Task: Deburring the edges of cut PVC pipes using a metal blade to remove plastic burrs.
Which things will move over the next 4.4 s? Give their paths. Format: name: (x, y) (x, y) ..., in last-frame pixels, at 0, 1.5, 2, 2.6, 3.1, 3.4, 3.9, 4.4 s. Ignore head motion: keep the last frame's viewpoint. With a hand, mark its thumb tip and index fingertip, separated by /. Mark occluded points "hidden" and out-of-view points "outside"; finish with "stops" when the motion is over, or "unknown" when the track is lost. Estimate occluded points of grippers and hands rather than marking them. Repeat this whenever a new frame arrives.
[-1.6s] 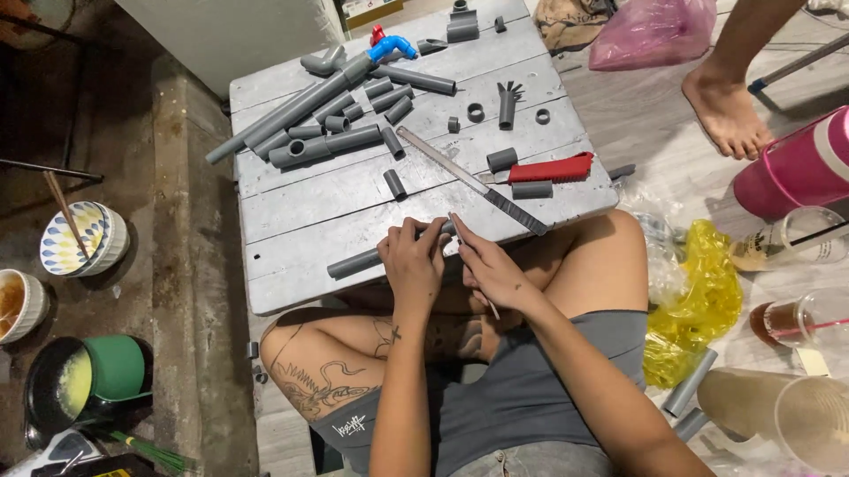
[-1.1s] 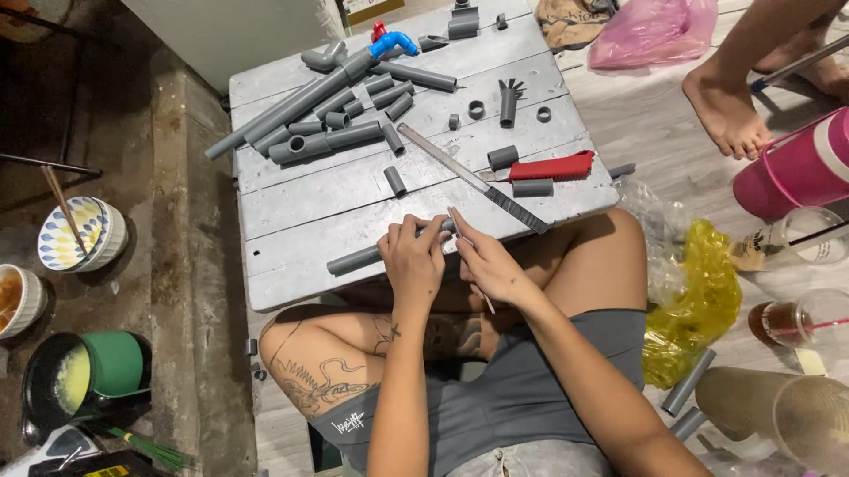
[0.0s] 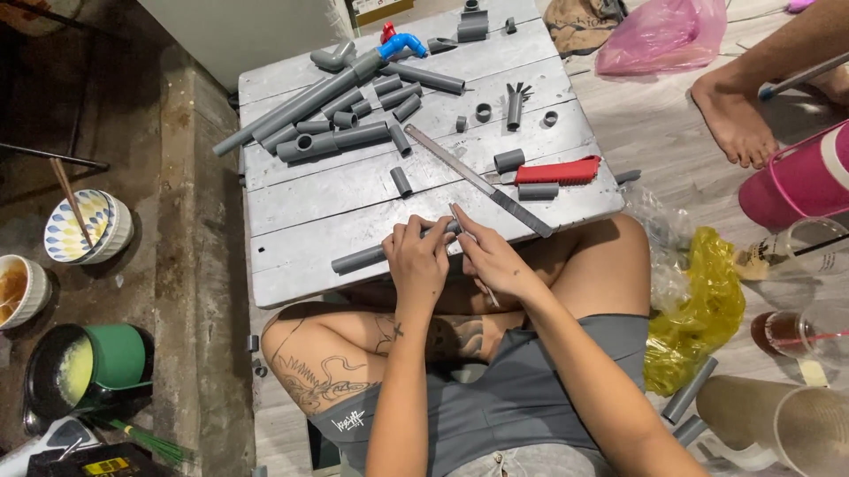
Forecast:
gray PVC pipe: (382, 252) (433, 282) (427, 291) (427, 296) (430, 309) (431, 309) (410, 253) (362, 259)
thin metal blade with dark tip: (479, 265) (503, 300) (502, 301) (503, 299) (501, 299) stops
left hand: (451, 235)/(451, 224) (433, 282)/(441, 254) (429, 283)/(413, 260) (409, 263)/(400, 237) (405, 258)/(386, 222) (409, 260)/(394, 228) (413, 247)/(398, 216) (424, 231)/(428, 215)
right hand: (465, 236)/(452, 210) (496, 284)/(480, 246) (490, 287)/(479, 243) (493, 283)/(479, 243) (493, 282)/(477, 243) (492, 282)/(477, 242) (491, 278)/(469, 236) (491, 275)/(469, 227)

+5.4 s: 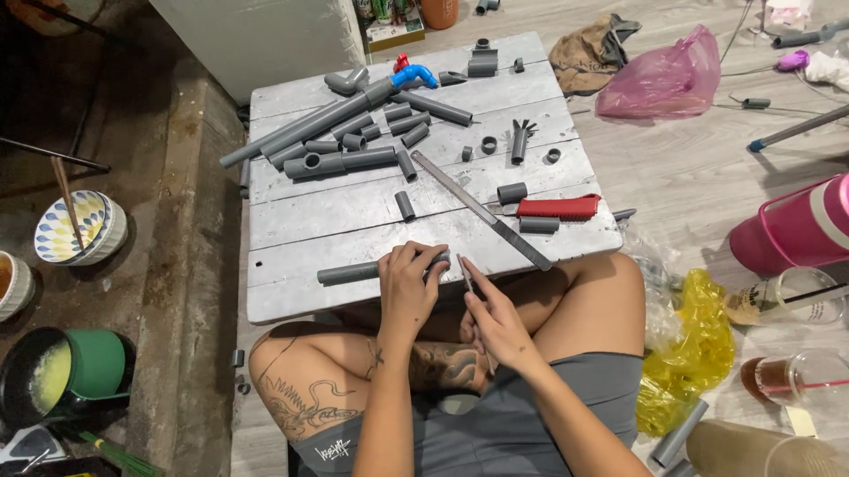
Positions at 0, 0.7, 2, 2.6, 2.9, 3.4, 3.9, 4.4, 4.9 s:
thin metal blade with dark tip: (478, 315) (464, 310) (463, 299) (463, 297) (463, 301) (464, 302) (467, 306) (464, 302) (462, 297)
right hand: (471, 295)/(461, 260) (458, 285)/(447, 252) (455, 276)/(446, 242) (453, 273)/(445, 241) (455, 277)/(446, 244) (454, 278)/(446, 245) (459, 288)/(448, 255) (455, 279)/(446, 247) (453, 273)/(445, 241)

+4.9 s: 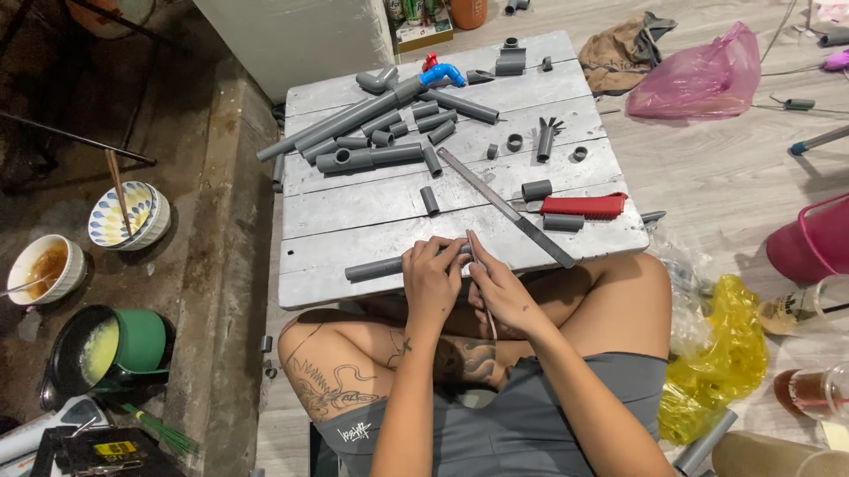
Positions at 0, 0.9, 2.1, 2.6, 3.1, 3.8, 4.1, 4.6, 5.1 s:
right hand: (475, 265)/(467, 234) (478, 275)/(469, 243) (478, 274)/(467, 242) (473, 263)/(462, 229) (477, 272)/(465, 237) (477, 266)/(465, 231) (482, 281)/(468, 251) stops

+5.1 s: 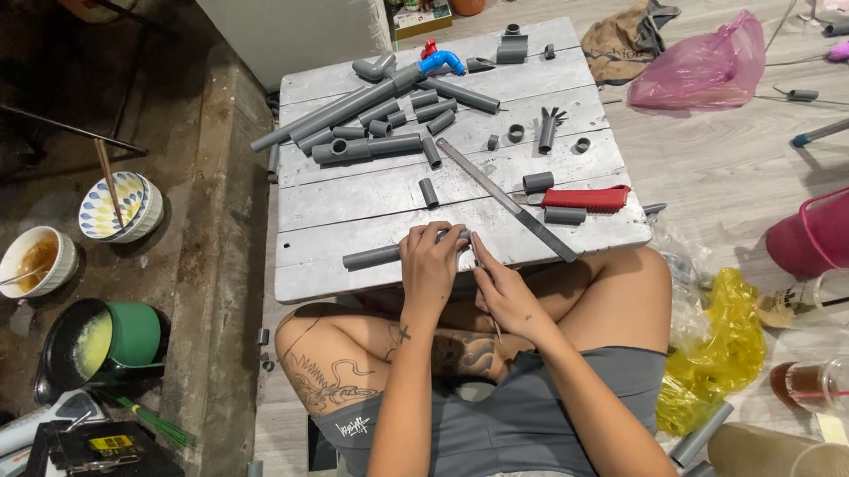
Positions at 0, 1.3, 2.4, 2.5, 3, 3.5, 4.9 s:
right hand: (481, 271)/(470, 238) (476, 255)/(466, 222) (477, 261)/(468, 234) (478, 262)/(467, 233) (493, 274)/(480, 244) (480, 266)/(471, 233) (481, 267)/(472, 237)

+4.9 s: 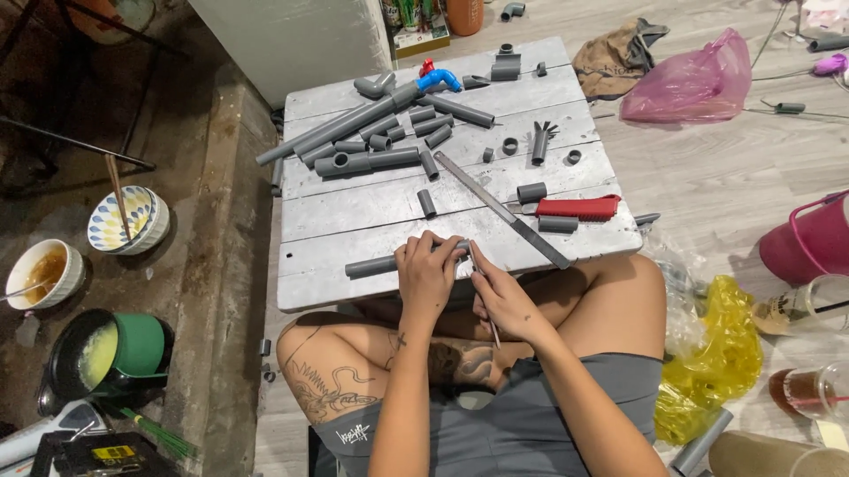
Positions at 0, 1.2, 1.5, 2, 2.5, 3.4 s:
thin metal blade with dark tip: (484, 295) (487, 304) (501, 297) (484, 297) (481, 291) (480, 286)
right hand: (477, 275)/(468, 246) (478, 286)/(470, 254) (495, 279)/(489, 245) (476, 279)/(469, 247) (472, 270)/(466, 237) (472, 263)/(465, 230)

